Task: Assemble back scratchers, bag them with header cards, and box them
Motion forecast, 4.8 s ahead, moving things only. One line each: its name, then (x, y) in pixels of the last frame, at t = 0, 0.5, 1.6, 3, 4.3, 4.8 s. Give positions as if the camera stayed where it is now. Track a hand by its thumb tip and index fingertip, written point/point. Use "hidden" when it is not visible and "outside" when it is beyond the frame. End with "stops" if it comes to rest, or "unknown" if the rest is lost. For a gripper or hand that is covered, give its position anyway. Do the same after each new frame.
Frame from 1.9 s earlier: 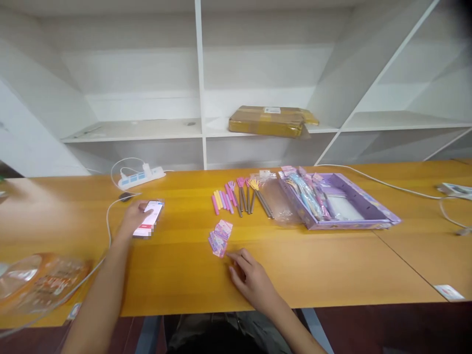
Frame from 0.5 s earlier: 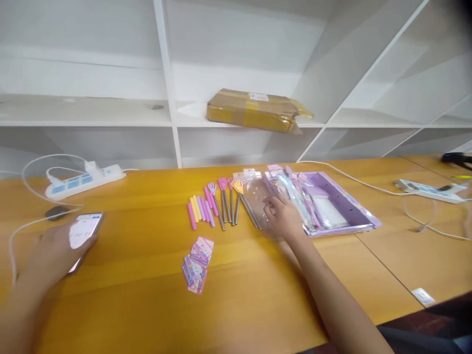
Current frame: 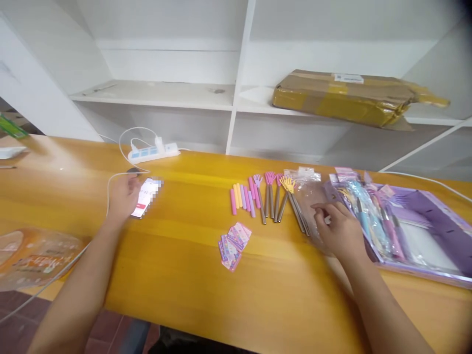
yellow handle grip: (237, 197) (237, 197) (237, 193) (225, 218) stops
telescopic metal rod with yellow claw: (295, 207) (295, 207) (293, 200) (297, 216) (286, 225) (289, 224)
right hand: (318, 212)/(310, 208) (320, 206)/(305, 199) (295, 206)/(298, 208) (295, 215)/(288, 215) (289, 217)/(276, 221) (289, 217)/(274, 221)

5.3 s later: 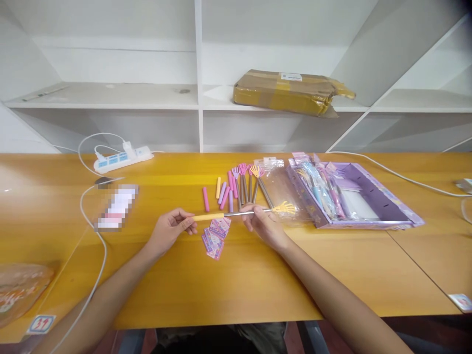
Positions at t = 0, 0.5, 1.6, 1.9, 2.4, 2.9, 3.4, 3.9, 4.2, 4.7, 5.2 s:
yellow handle grip: (207, 216) (209, 220) (197, 215) (197, 216) (200, 219) (197, 214) (196, 231) (117, 249) (123, 252) (140, 241) (199, 237)
telescopic metal rod with yellow claw: (258, 211) (253, 219) (236, 212) (235, 213) (236, 216) (232, 209) (235, 230) (266, 252) (271, 256) (269, 240) (236, 238)
left hand: (195, 218)/(192, 220) (195, 220)/(193, 222) (188, 218)/(192, 216) (189, 219)/(193, 217) (192, 221)/(196, 219) (190, 217)/(192, 221) (193, 239)/(194, 235) (110, 253)/(118, 247) (121, 256)/(131, 240) (139, 247)/(146, 237) (202, 240)/(205, 235)
right hand: (256, 206)/(242, 212) (244, 216)/(231, 222) (250, 209)/(250, 215) (248, 213)/(249, 219) (244, 215)/(246, 222) (244, 216)/(242, 201) (257, 234)/(243, 229) (372, 251)/(359, 244) (374, 259)/(369, 245) (373, 240)/(361, 232) (246, 241)/(238, 237)

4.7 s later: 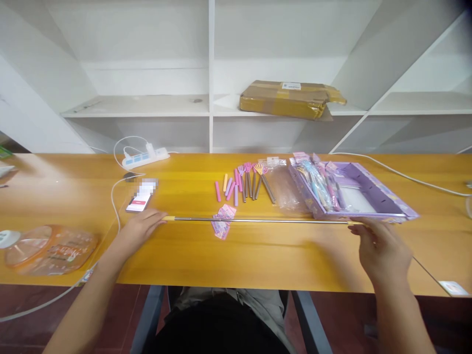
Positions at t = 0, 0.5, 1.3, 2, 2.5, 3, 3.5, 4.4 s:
yellow handle grip: (163, 218) (209, 220) (203, 222) (150, 229) (157, 220) (175, 211) (202, 219) (141, 219)
telescopic metal rod with yellow claw: (267, 221) (240, 221) (232, 224) (254, 228) (259, 221) (264, 209) (230, 215) (244, 222)
left hand: (163, 222)/(167, 217) (212, 221)/(214, 220) (208, 222)/(204, 227) (154, 231)/(155, 233) (157, 222)/(161, 218) (177, 212)/(179, 209) (203, 221)/(204, 218) (137, 220)/(139, 216)
right hand: (359, 224)/(350, 219) (248, 223)/(242, 220) (243, 226)/(239, 226) (350, 232)/(342, 227) (354, 225)/(349, 220) (326, 212)/(352, 202) (244, 224)/(239, 209) (338, 228)/(331, 222)

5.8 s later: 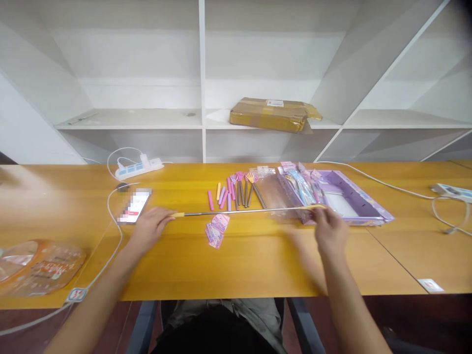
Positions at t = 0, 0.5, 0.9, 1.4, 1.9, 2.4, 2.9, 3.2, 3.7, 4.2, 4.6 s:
yellow handle grip: (173, 215) (202, 219) (198, 220) (196, 208) (208, 226) (216, 228) (239, 229) (239, 223) stops
telescopic metal rod with yellow claw: (252, 210) (228, 214) (224, 211) (206, 186) (222, 202) (230, 203) (232, 199) (227, 199) (221, 212) (221, 213) (219, 215)
clear plastic bag: hidden hidden (271, 187) (266, 183) (215, 208) (221, 222) (199, 208) (186, 205) (169, 199) (169, 197) (174, 199)
left hand: (177, 216)/(179, 214) (203, 220)/(203, 221) (199, 218)/(197, 226) (199, 213)/(204, 212) (219, 232)/(222, 227) (222, 238)/(220, 243) (209, 220)/(211, 220) (209, 217)/(210, 217) (190, 200)/(190, 204) (191, 200)/(192, 204) (201, 209)/(203, 210)
right hand: (308, 206)/(301, 210) (246, 201)/(245, 208) (269, 197)/(275, 190) (268, 192)/(265, 188) (231, 248)/(213, 223) (225, 216)/(221, 217) (226, 221)/(227, 220) (230, 217)/(228, 221) (232, 218)/(232, 224) (232, 218)/(233, 224) (229, 222)/(227, 223)

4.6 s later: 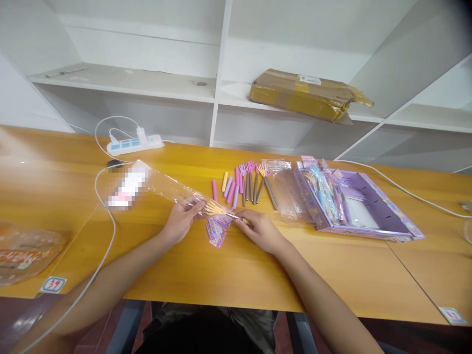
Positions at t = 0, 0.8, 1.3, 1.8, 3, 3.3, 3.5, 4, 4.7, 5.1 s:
yellow handle grip: (249, 222) (230, 211) (214, 225) (210, 217) (215, 224) (215, 220) (215, 222) (221, 232) (227, 278) (217, 311)
telescopic metal rod with yellow claw: (223, 211) (194, 195) (191, 193) (192, 187) (200, 192) (197, 188) (196, 190) (200, 194) (232, 228) (217, 257)
clear plastic bag: (172, 188) (176, 187) (199, 203) (200, 200) (205, 203) (200, 197) (199, 197) (203, 200) (228, 255) (216, 280)
left hand: (204, 203)/(205, 203) (195, 193)/(197, 196) (220, 225)/(222, 225) (213, 213)/(216, 216) (222, 226)/(223, 229) (223, 232)/(222, 233) (226, 241)/(223, 232) (226, 243)/(226, 238) (227, 250)/(222, 249) (216, 221)/(216, 214)
right hand: (235, 221)/(231, 221) (242, 224)/(238, 217) (221, 244)/(222, 217) (226, 243)/(224, 228) (227, 245)/(221, 242) (227, 236)/(226, 237) (226, 235)/(226, 234) (228, 236)/(227, 250) (226, 235)/(226, 237) (217, 251)/(219, 256)

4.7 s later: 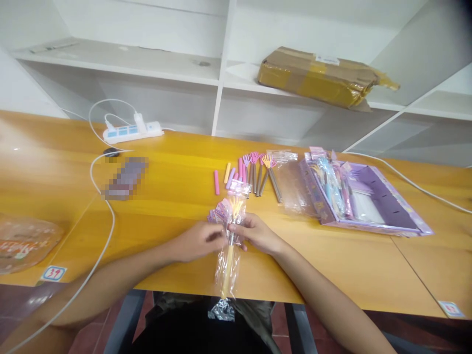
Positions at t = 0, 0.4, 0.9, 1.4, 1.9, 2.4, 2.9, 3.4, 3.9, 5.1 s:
yellow handle grip: (228, 271) (217, 303) (219, 323) (217, 321) (217, 326) stops
telescopic metal rod with yellow claw: (234, 221) (218, 250) (217, 260) (218, 260) (220, 265) stops
clear plastic bag: (230, 249) (217, 273) (218, 286) (218, 286) (219, 289) stops
pink and purple header card: (227, 208) (227, 208) (228, 209) (233, 209) (242, 203) (233, 210) (229, 218) (227, 224) stops
left hand: (229, 243)/(223, 242) (217, 213)/(218, 206) (216, 209)/(214, 208) (218, 217)/(222, 213) (220, 218)/(226, 213) (216, 216)/(226, 212) (217, 220)/(230, 210) (218, 218)/(230, 208) (223, 223)/(228, 199) (225, 231)/(222, 220)
right hand: (228, 228)/(227, 230) (218, 244)/(220, 249) (230, 218)/(229, 216) (234, 211)/(237, 205) (245, 200)/(245, 205) (238, 211)/(239, 207) (236, 216)/(232, 213) (238, 219)/(230, 218) (234, 216)/(233, 215) (229, 227)/(224, 215)

